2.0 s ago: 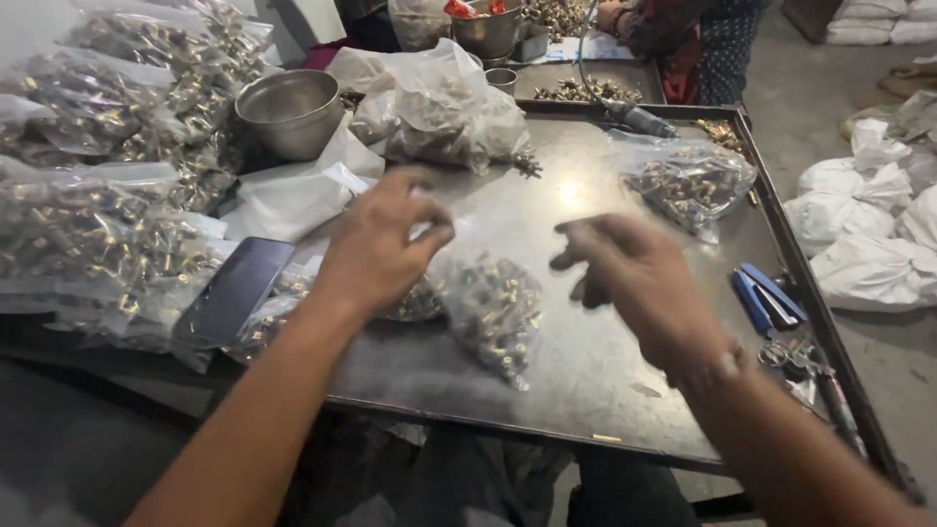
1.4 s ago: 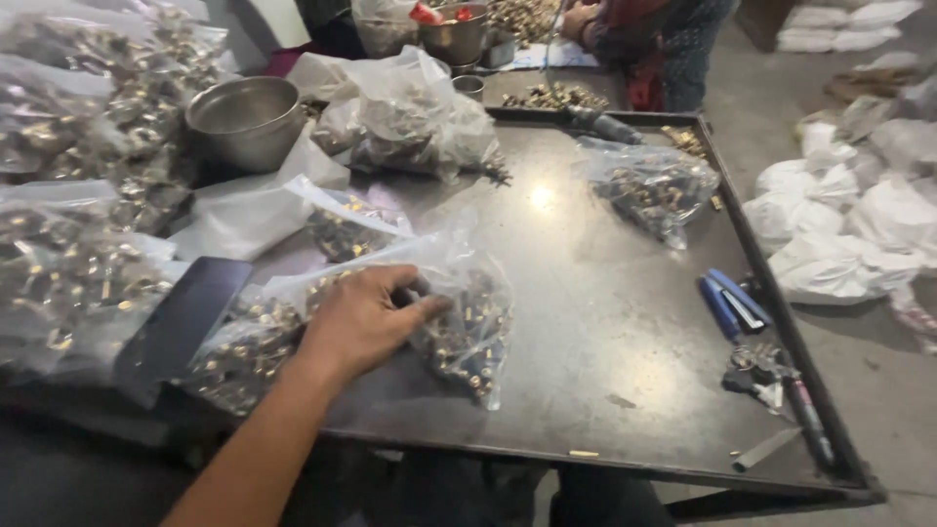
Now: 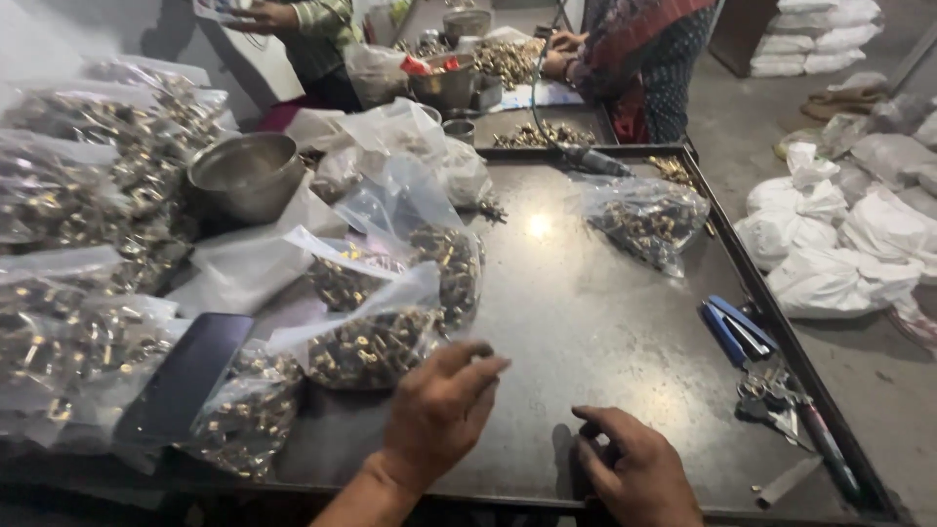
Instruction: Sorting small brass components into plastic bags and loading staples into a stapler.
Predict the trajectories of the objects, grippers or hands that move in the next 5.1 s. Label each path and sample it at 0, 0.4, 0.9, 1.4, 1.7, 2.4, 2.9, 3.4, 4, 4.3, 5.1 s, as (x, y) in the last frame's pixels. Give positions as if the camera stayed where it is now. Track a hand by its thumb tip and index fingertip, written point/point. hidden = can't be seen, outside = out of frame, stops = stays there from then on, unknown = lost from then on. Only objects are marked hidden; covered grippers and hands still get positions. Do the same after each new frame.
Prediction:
blue stapler: (735, 328) (735, 328) (735, 328) (735, 328) (735, 328) (735, 328) (723, 320) (647, 346) (583, 364) (549, 400) (565, 421)
left hand: (487, 378)/(496, 354) (499, 418)/(502, 409) (498, 420)/(498, 412) (497, 418)/(497, 406) (497, 416)/(496, 406) (499, 415)/(500, 402) (498, 415)/(498, 403) (497, 414)/(501, 390) (511, 421)/(511, 392) (546, 429)/(542, 369) (548, 424)/(543, 401)
right hand: (579, 446)/(576, 404) (581, 444)/(577, 409) (581, 444)/(579, 414) (582, 445)/(580, 414) (584, 446)/(582, 417) (692, 391)/(694, 356) (717, 352)/(732, 328) (648, 373)/(663, 338) (597, 376)/(599, 354) (576, 405)/(577, 395) (568, 436)/(563, 415)

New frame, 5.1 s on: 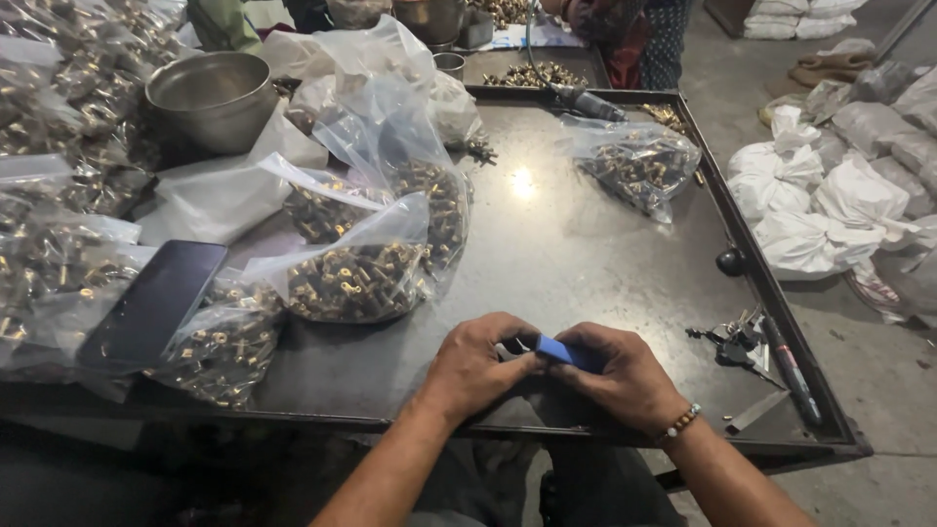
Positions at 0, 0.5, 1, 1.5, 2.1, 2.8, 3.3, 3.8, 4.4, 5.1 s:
blue stapler: (559, 351) (551, 347) (549, 341) (548, 342) (552, 336) (586, 337) (732, 329) (822, 414) (721, 424) (728, 415)
small blue and white staple box: hidden hidden hidden hidden hidden (736, 401) (736, 401) (730, 372) (693, 371) (713, 386)
left hand: (537, 360)/(533, 339) (536, 358)/(526, 339) (534, 345)/(529, 331) (530, 351)/(523, 331) (532, 339)/(524, 323) (541, 324)/(538, 310) (722, 339)/(720, 292) (717, 403)/(722, 370) (708, 407)/(687, 369) (712, 423)/(702, 378)
right hand: (555, 372)/(550, 354) (553, 366)/(550, 345) (547, 362)/(548, 343) (548, 358)/(550, 334) (546, 352)/(547, 326) (607, 321)/(602, 306) (737, 374)/(707, 350) (801, 356)/(792, 358) (716, 364)/(693, 372) (743, 364)/(709, 370)

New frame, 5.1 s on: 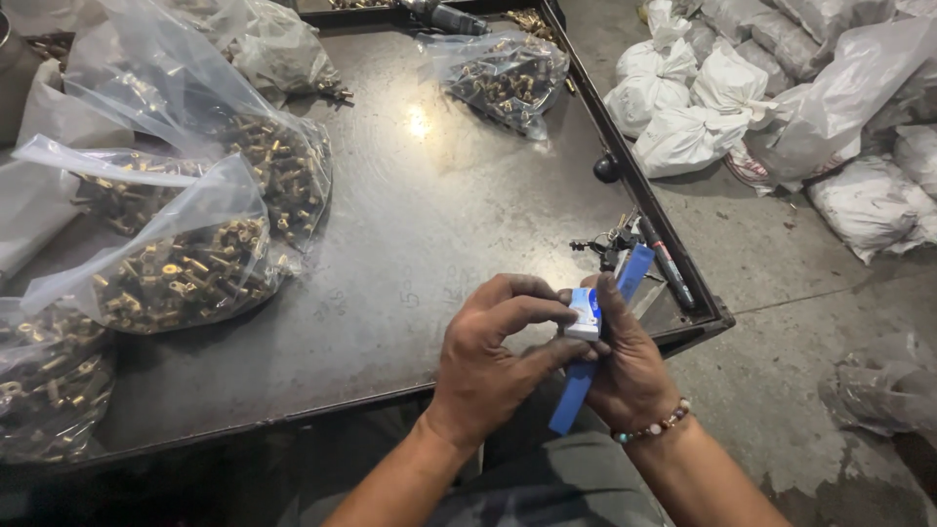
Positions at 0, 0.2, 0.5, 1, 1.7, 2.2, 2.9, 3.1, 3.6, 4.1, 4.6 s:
blue stapler: (602, 337) (602, 334) (603, 322) (588, 297) (585, 303) (588, 303) (577, 311) stops
small blue and white staple box: (583, 312) (581, 315) (543, 292) (523, 277) (517, 285) (518, 284) (514, 293) stops
left hand: (581, 351)/(568, 308) (572, 335)/(565, 310) (533, 302)/(524, 280) (516, 300)/(505, 267) (504, 304)/(493, 274) (490, 295)/(485, 277) (492, 299)/(486, 287) (494, 300)/(486, 285) (492, 322)/(479, 307) (467, 317)/(466, 292) (491, 321)/(481, 303)
right hand: (614, 282)/(585, 294) (610, 278)/(582, 295) (579, 280)/(580, 285) (546, 266)/(543, 247) (539, 272)/(540, 276) (543, 275)/(542, 271) (531, 289)/(534, 283) (527, 299)/(531, 285) stops

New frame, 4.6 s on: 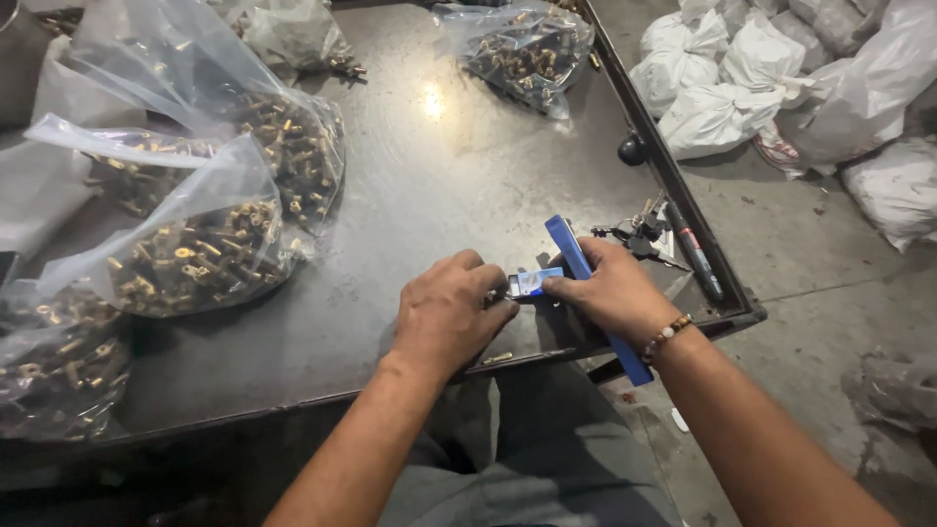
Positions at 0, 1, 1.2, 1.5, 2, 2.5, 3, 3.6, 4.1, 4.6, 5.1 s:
blue stapler: (599, 300) (616, 300) (617, 301) (618, 300) (618, 301) (625, 298) (685, 320) (602, 365) (600, 334) (614, 339) (609, 345)
small blue and white staple box: (536, 284) (550, 271) (552, 267) (557, 260) (561, 260) (584, 260) (649, 278) stops
left hand: (511, 306)/(501, 287) (527, 271)/(513, 255) (529, 256)/(524, 251) (538, 243)/(535, 241) (544, 246)/(538, 242) (581, 287)/(571, 233) (615, 273)/(599, 251) (541, 298)/(550, 263) (516, 289)/(533, 249) (452, 303)/(447, 289) (459, 314)/(466, 298)
right hand: (545, 285)/(553, 273) (570, 274)/(567, 266) (571, 275)/(569, 263) (572, 275)/(569, 263) (572, 272)/(569, 259) (590, 259)/(586, 257) (683, 266)/(662, 263) (584, 341)/(561, 316) (593, 293)/(574, 334) (613, 301)/(583, 328) (602, 322)/(565, 324)

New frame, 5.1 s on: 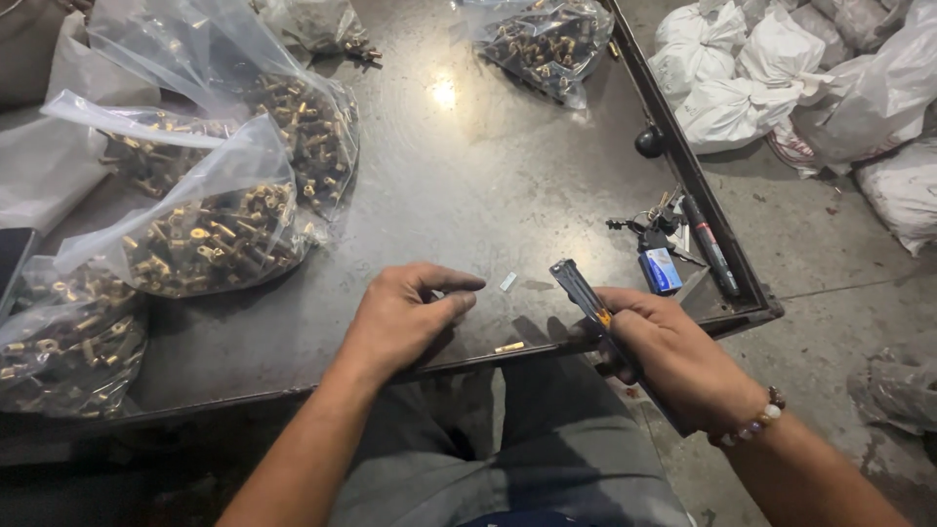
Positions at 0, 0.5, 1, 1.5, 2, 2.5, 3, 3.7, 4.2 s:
short strip of staples: hidden (456, 308) (455, 300) (454, 293) (448, 293) (571, 288) hidden hidden hidden
left hand: (469, 301)/(476, 285) (454, 327)/(459, 296) (455, 309)/(452, 295) (460, 301)/(462, 277) (450, 298)/(450, 282) (551, 293)/(561, 282) (566, 300)/(579, 296) (535, 293)/(562, 276) (518, 282)/(509, 269)

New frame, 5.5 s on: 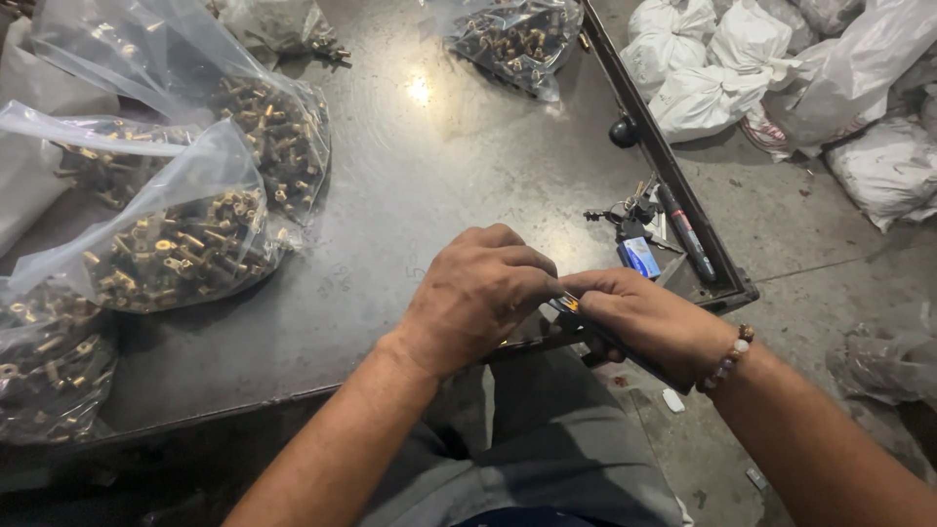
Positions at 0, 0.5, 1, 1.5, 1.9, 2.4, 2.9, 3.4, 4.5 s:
short strip of staples: hidden hidden hidden hidden hidden hidden (561, 295) (531, 287) (546, 281)
left hand: (547, 299)/(559, 293) (543, 289)/(562, 284) (538, 286)/(553, 282) (543, 292)/(554, 286) (559, 295)/(560, 291) (552, 291)/(559, 288) (546, 303)/(556, 290) (515, 301)/(524, 275) (532, 282)/(534, 258)

